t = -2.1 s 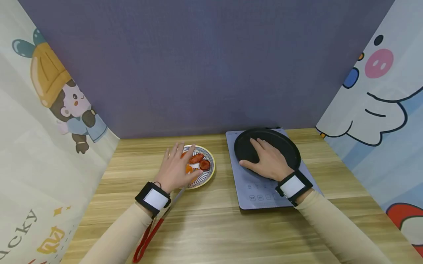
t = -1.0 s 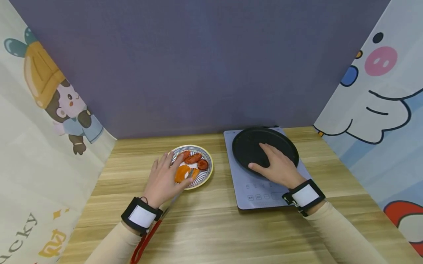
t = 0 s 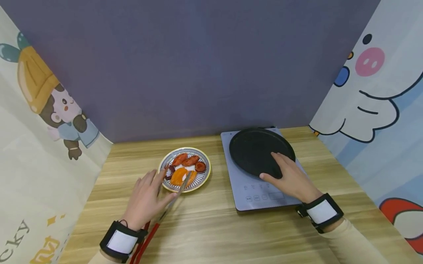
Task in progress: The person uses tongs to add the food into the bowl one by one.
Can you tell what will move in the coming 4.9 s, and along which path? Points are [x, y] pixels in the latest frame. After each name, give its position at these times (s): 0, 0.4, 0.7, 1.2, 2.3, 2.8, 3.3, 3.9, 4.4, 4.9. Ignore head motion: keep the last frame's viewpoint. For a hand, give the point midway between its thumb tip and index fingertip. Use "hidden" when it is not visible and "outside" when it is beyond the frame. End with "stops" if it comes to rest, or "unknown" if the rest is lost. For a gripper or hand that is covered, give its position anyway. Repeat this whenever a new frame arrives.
left hand: [171, 183] [166, 189] [164, 194] [161, 201] [158, 211] [157, 213] [157, 217] [157, 221] [158, 220] [155, 217]
right hand: [270, 165] [277, 169] [283, 174] [293, 180] [308, 187] [311, 191] [313, 194] stops

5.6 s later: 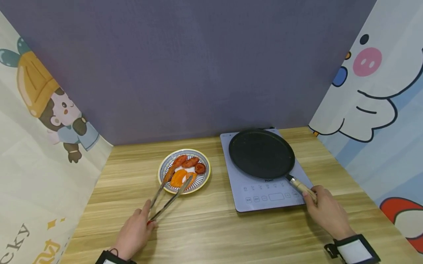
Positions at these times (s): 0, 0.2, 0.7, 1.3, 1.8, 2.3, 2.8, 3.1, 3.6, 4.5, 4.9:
metal tongs with red handles: [152, 213] [151, 212] [149, 212] [147, 209] [148, 209] [151, 208] [154, 205] [155, 202] [157, 199] [161, 195] [163, 193]
left hand: [153, 214] [152, 212] [149, 214] [146, 213] [152, 211] [155, 211] [157, 207] [159, 205] [160, 201] [165, 197] [167, 194]

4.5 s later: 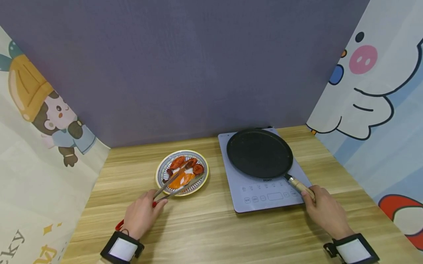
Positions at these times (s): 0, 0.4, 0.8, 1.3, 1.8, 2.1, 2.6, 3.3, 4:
metal tongs with red handles: [159, 197] [161, 195] [162, 194] [163, 192] [164, 192] stops

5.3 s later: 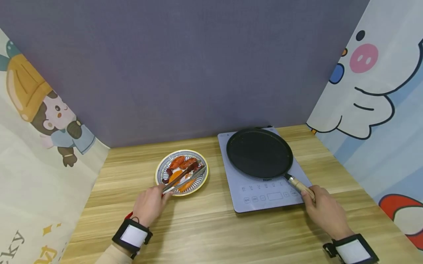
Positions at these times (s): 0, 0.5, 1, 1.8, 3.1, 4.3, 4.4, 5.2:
metal tongs with red handles: [166, 189] [164, 190] [165, 190] [167, 188] [177, 179] [198, 170] [199, 170] [212, 163]
round red food piece: [198, 168] [196, 167] [196, 166] [198, 163] [211, 156] [232, 152] [234, 152] [243, 147]
left hand: [169, 194] [168, 193] [169, 193] [170, 192] [181, 183] [201, 176] [203, 176] [215, 169]

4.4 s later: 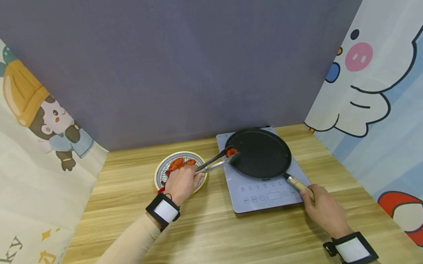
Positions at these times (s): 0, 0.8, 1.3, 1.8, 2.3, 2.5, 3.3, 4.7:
metal tongs with red handles: [198, 171] [211, 164] [218, 159] [223, 155] [229, 151] stops
round red food piece: [232, 153] [241, 148] [246, 144] [250, 140] [255, 137] stops
left hand: [202, 177] [213, 170] [219, 164] [226, 159] [233, 154] stops

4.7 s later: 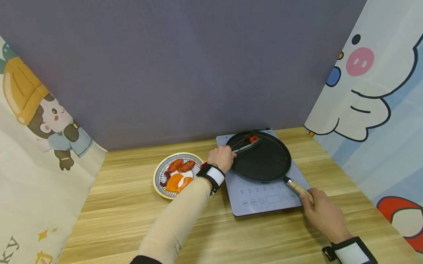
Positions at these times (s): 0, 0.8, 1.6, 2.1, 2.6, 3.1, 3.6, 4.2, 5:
metal tongs with red handles: [231, 151] [225, 153] [222, 159] [216, 166] [206, 173] [199, 178] [190, 184] [180, 188] [168, 189]
left hand: [234, 155] [228, 157] [224, 163] [218, 169] [208, 177] [201, 183] [195, 185] [183, 191] [171, 192]

